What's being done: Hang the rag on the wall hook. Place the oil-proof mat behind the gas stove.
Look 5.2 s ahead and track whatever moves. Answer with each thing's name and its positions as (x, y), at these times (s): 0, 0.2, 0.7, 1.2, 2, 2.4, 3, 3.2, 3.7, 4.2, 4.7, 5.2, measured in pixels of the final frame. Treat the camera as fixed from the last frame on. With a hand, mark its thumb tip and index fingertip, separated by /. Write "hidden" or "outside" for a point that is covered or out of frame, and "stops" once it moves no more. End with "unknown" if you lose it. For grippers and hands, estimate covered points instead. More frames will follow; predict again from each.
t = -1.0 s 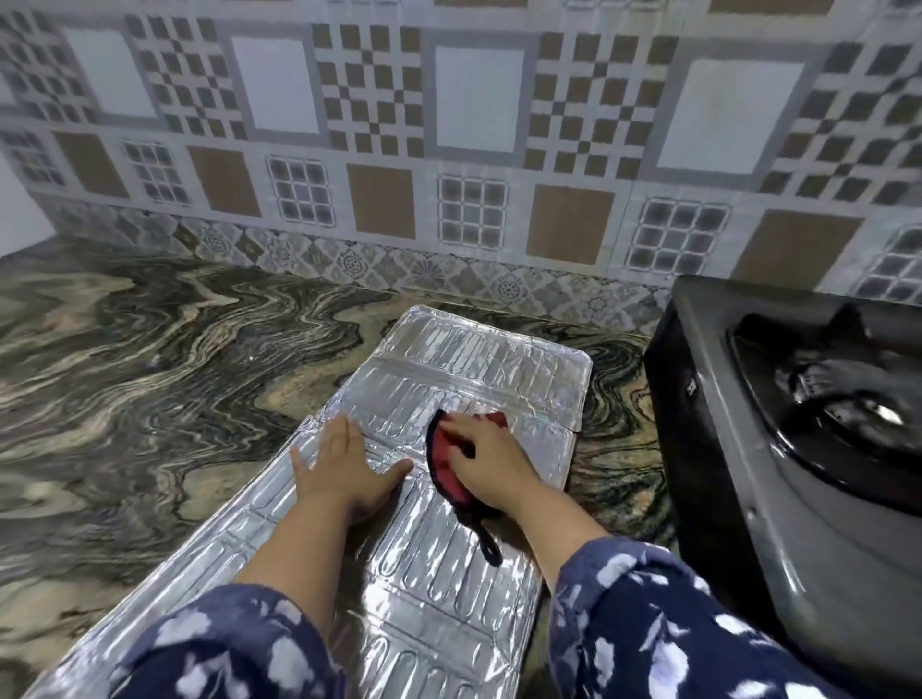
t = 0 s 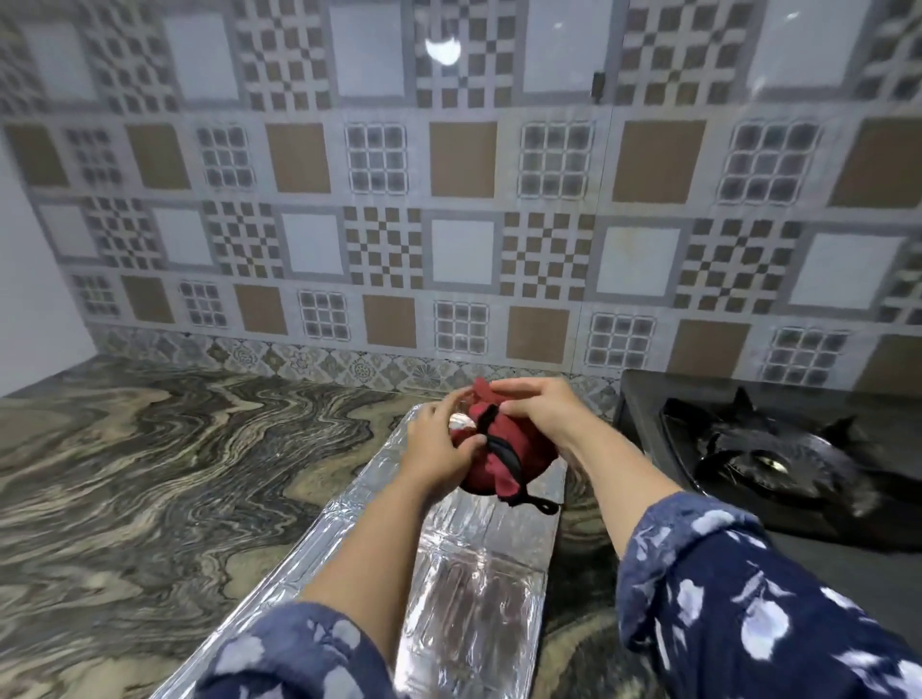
red rag with black trim: (503, 447) (529, 396) (549, 222) (587, 128) (596, 129) stops
aluminum foil oil-proof mat: (439, 584) (439, 584) (439, 584) (439, 584) (439, 584) (384, 679) outside outside outside outside outside (478, 251)
left hand: (484, 442)/(483, 390) (508, 378)/(501, 318) (522, 196)/(549, 163) (558, 112)/(577, 86) (452, 368)/(468, 360) (257, 623)/(277, 588) outside/(160, 679) (103, 675)/(119, 643) outside outside outside (316, 146)/(322, 136)
right hand: (503, 414)/(486, 386) (523, 345)/(506, 325) (581, 212)/(565, 189) (604, 100)/(601, 86) (512, 347)/(504, 338) (358, 535)/(349, 527) (271, 561)/(272, 565) (255, 530)/(251, 529) (175, 405)/(170, 412) (227, 393)/(203, 392) (320, 294)/(287, 295) (561, 121)/(537, 121)

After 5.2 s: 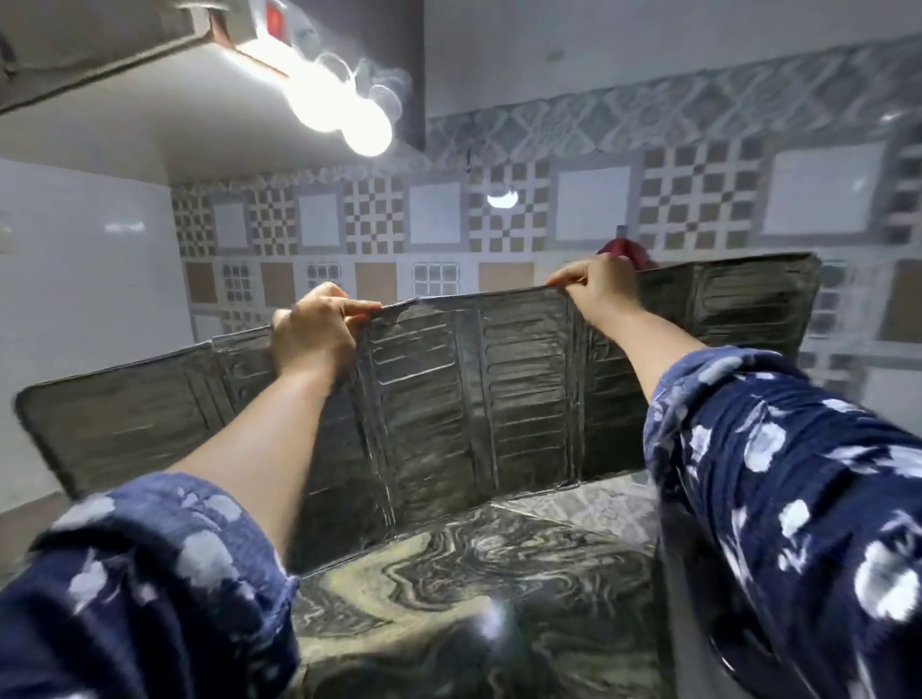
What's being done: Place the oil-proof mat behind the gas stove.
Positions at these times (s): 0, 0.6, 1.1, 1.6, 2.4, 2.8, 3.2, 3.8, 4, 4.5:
aluminum foil oil-proof mat: (454, 411) (702, 393) (733, 446) (740, 465) (722, 454) (731, 457) (748, 457) (739, 460) (755, 465) (769, 472)
left hand: (369, 310)/(375, 302) (623, 310)/(632, 303) (669, 369)/(678, 367) (672, 387)/(687, 384) (612, 385)/(635, 382) (640, 398)/(639, 387) (669, 396)/(660, 389) (643, 416)/(650, 397) (660, 419)/(665, 399) (688, 403)/(676, 392)
right hand: (567, 282)/(548, 281) (822, 296)/(808, 292) (857, 380)/(842, 375) (808, 398)/(798, 390) (763, 391)/(738, 388) (738, 391)/(716, 393) (750, 394)/(727, 391) (763, 390)/(720, 384) (781, 395)/(740, 389) (758, 409)/(736, 387)

